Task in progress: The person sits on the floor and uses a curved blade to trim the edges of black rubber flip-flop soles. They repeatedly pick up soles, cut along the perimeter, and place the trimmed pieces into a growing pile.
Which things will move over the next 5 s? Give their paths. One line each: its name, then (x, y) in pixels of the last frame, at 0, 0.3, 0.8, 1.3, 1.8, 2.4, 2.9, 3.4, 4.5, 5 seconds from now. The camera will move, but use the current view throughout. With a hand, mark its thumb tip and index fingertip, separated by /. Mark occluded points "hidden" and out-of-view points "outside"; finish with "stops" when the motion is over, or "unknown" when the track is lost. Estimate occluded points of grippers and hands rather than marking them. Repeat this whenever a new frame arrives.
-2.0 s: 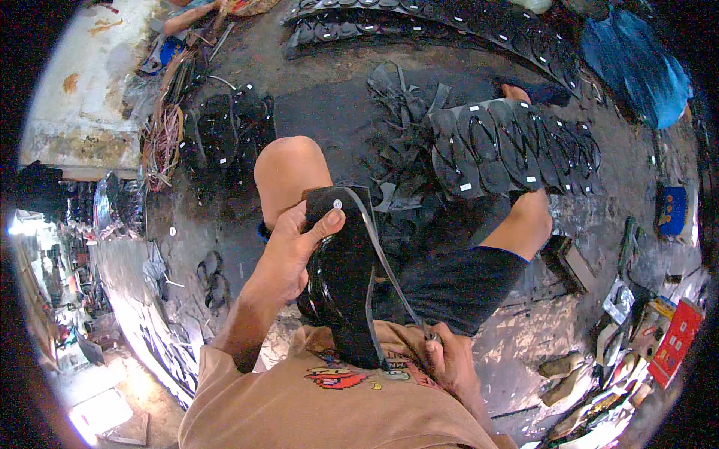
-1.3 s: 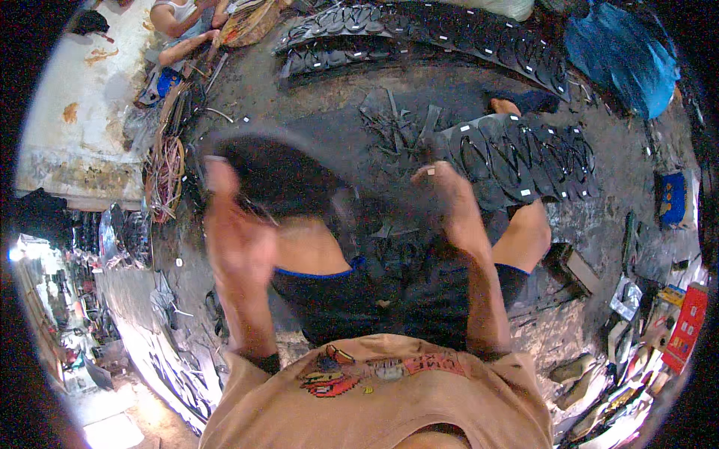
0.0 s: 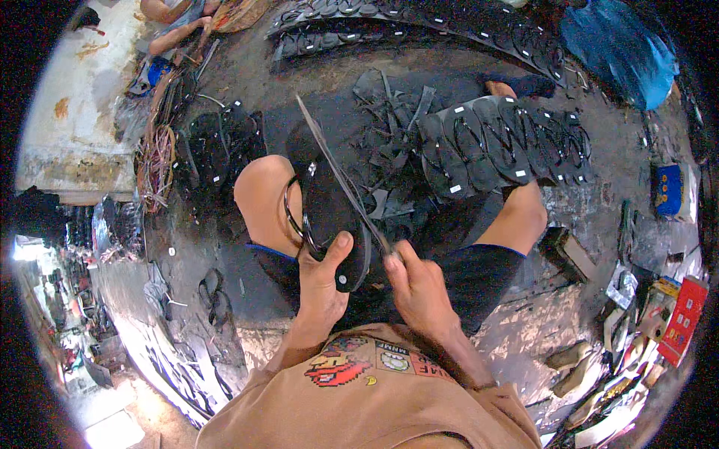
long knife: (344, 182) (368, 240) (315, 123) (377, 161) (363, 225) (481, 79) (418, 241) (374, 205) (513, 173) (421, 201)
black flip-flop: (326, 208) (324, 208) (332, 222) (334, 262) (336, 278) (268, 124) (336, 166) (328, 196) hidden hidden
rubber sheet of flip-flops: (502, 144) (502, 144) (502, 144) (502, 144) (502, 144) (502, 144) (502, 144) (502, 144) (487, 137) (490, 139)
left hand: (345, 234)/(340, 217) (346, 241)/(333, 224) (359, 266)/(343, 240) (311, 187)/(318, 182) (323, 208)/(325, 192) (299, 176)/(277, 158) (354, 180)/(355, 171) (363, 232)/(352, 209) (410, 145)/(386, 148) (404, 150)/(389, 151)
right hand: (389, 264)/(395, 260) (414, 311)/(420, 306) (357, 184)/(358, 188) (407, 276)/(402, 263) (408, 283)/(417, 275) (478, 137)/(461, 149) (438, 315)/(439, 305) (437, 268)/(442, 263) (480, 251)/(479, 247) (422, 220)/(425, 235)

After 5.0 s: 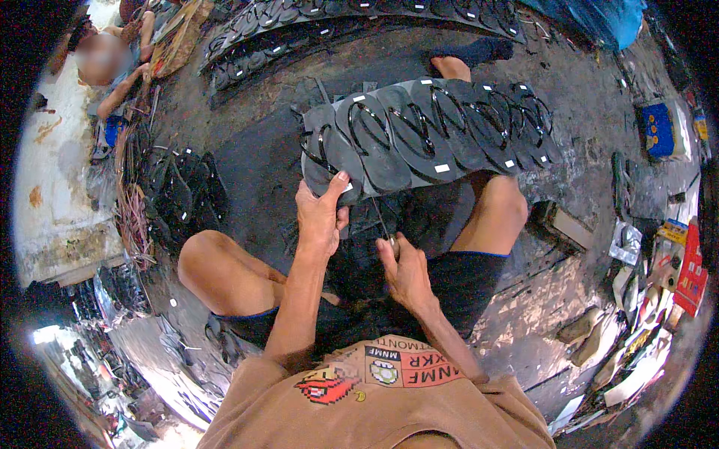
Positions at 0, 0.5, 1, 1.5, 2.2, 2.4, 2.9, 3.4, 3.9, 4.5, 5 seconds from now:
long knife: (380, 217) (327, 109) (326, 100) (370, 89) (331, 258) (269, 246) (411, 39) (375, 264) (493, 159) (348, 225) (402, 116)
black flip-flop: (328, 154) (331, 159) (325, 184) (330, 260) (289, 341) (288, 337) (176, 103) (251, 239) (248, 229) (261, 238) (270, 246)
left hand: (344, 172)/(330, 175) (346, 178)/(335, 177) (334, 205)/(322, 192) (325, 280)/(285, 230) (271, 279)/(286, 265) (275, 277)/(285, 259) (199, 234)/(187, 215) (262, 237)/(273, 220) (272, 234)/(272, 214) (294, 262)/(290, 238) (319, 286)/(309, 254)
right hand: (383, 239)/(392, 251) (370, 197)/(373, 193) (324, 166)/(330, 153) (320, 207)/(331, 189) (389, 318)/(398, 303) (355, 273)/(354, 245) (411, 155)/(391, 147) (410, 326)/(414, 316) (441, 315)/(411, 294) (403, 289)/(417, 283) (396, 239)/(384, 255)

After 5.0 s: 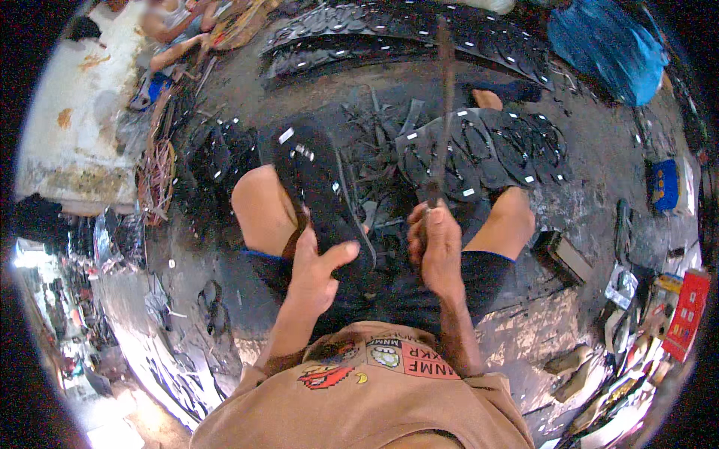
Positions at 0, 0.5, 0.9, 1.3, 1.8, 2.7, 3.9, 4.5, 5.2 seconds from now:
long knife: (447, 118) (338, 210) (377, 79) (341, 149) (360, 274) (451, 270) (523, 313) (458, 220) (407, 203)
black flip-flop: (318, 196) (317, 204) (326, 204) (307, 271) (320, 293) (319, 198) hidden hidden hidden
rubber sheet of flip-flops: (483, 152) (483, 152) (483, 152) (483, 152) (483, 152) (483, 152) (483, 152) (462, 140) (465, 143)
left hand: (355, 238)/(348, 215) (318, 216)/(325, 217) (343, 249)/(328, 229) (280, 200)/(295, 198) (298, 230)/(310, 229) (325, 220)/(318, 198) (349, 148)/(347, 149) (390, 148)/(381, 166) (391, 159)/(386, 167)
right hand: (426, 213)/(411, 230) (377, 269)/(387, 264) (368, 139)/(367, 148) (371, 255)/(369, 230) (404, 329)/(410, 324) (451, 274)/(438, 269) (570, 265)/(552, 268) (442, 247)/(441, 244) (401, 205)/(409, 217)

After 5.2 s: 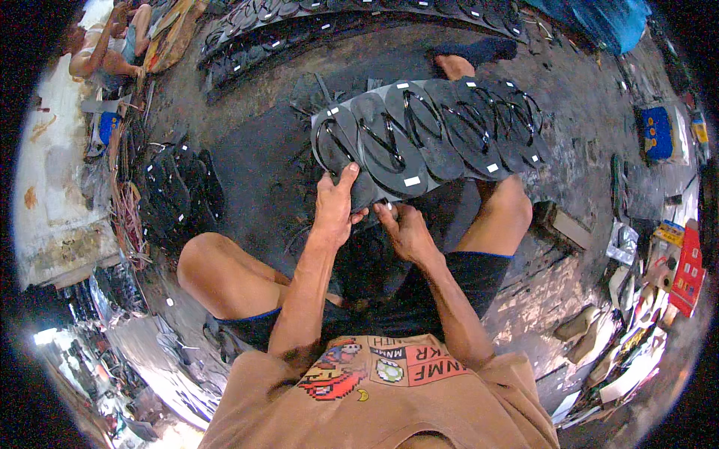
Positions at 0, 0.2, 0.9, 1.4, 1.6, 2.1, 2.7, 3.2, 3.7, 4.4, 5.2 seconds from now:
long knife: (383, 204) (331, 103) (327, 97) (344, 86) (313, 90) (353, 307) (274, 250) (437, 285) (337, 224) (318, 263) (348, 119)
black flip-flop: (340, 152) (344, 153) (345, 159) (298, 225) (320, 284) (299, 354) (299, 341) (253, 228) (287, 247) (270, 266) (322, 291)
rubber sheet of flip-flops: (440, 132) (443, 133) (442, 134) (458, 133) stops
left hand: (355, 164)/(352, 171) (352, 165)/(357, 179) (355, 162)/(358, 178) (320, 270)/(293, 246) (297, 274)/(282, 242) (266, 305)/(278, 284) (294, 297)/(295, 277) (281, 253)/(284, 240) (339, 286)/(296, 250) (300, 301)/(285, 276) (329, 326)/(290, 270)
right hand: (377, 209)/(389, 218) (375, 194)/(382, 183) (382, 165)/(388, 152) (327, 152)/(319, 172) (311, 224)/(323, 203) (415, 369)/(414, 357) (319, 248)/(327, 243) (435, 294)/(424, 282) (408, 300)/(418, 290) (385, 322)/(389, 313) (309, 234)/(311, 219)

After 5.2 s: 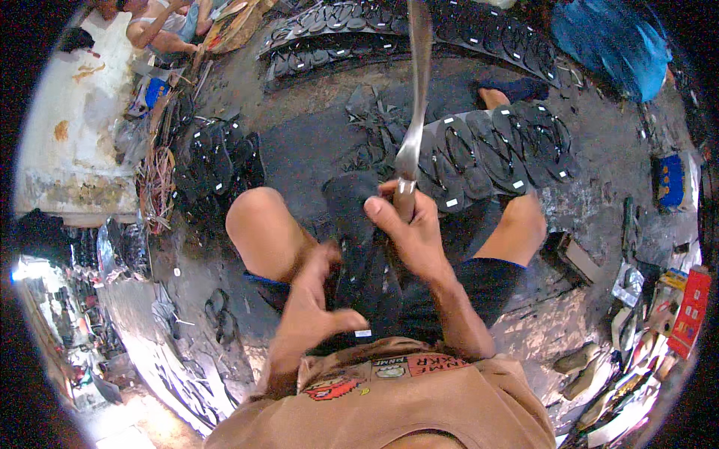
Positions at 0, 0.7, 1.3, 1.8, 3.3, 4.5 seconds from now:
long knife: (418, 112) (354, 233) (498, 188) (422, 246) (436, 211) hidden
black flip-flop: (364, 256) (326, 303) (297, 182) (327, 204) hidden hidden
black flip-flop: hidden hidden hidden hidden (406, 140) (389, 171)
left hand: (363, 290)/(335, 234) (330, 255)/(331, 229) (332, 197)/(324, 176) (357, 224)/(351, 205) (416, 154)/(402, 157) (396, 194)/(378, 181)
right hand: (367, 198)/(367, 190) (425, 285)/(436, 282) (492, 219)/(482, 212) (450, 312)/(455, 306) (435, 242)/(438, 251) (388, 147)/(397, 146)

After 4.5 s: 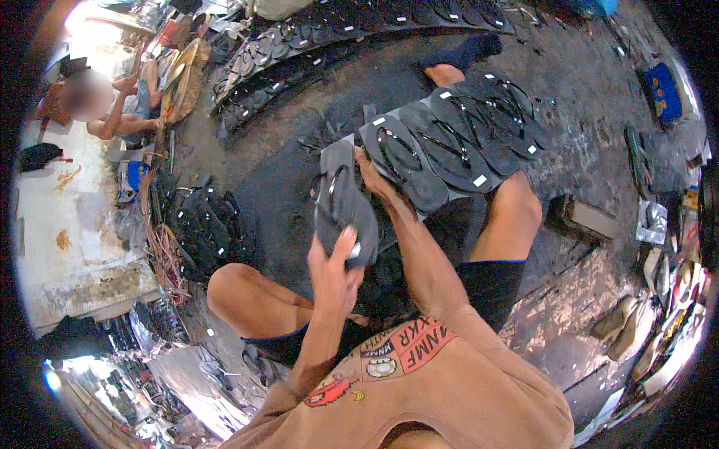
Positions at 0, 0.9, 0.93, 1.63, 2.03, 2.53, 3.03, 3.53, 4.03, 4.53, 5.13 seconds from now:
long knife: hidden (366, 315) (370, 313) (240, 293) (293, 132) (326, 250) (281, 187) (288, 236) (279, 128) (369, 315) (262, 287)
black flip-flop: (343, 208) (310, 365) (311, 364) (310, 352) (243, 218) (287, 273) (270, 277) (285, 276) (302, 262) (320, 362) (316, 354)
left hand: (353, 231)/(338, 218) (271, 314)/(296, 296) (274, 314)/(297, 295) (297, 303)/(308, 282) (256, 215)/(267, 201) (310, 288)/(299, 262) (289, 294)/(300, 287) (287, 296)/(298, 281) (333, 310)/(309, 287) (279, 318)/(289, 300) (298, 316)/(304, 297)
right hand: (353, 165)/(363, 158) (423, 364)/(425, 357) (424, 367)/(428, 360) (300, 291)/(285, 252) (351, 237)/(342, 203) (413, 306)/(421, 298) (348, 260)/(357, 256) (340, 277)/(355, 267) (306, 204)/(311, 204) (431, 369)/(426, 353) (333, 296)/(335, 279)

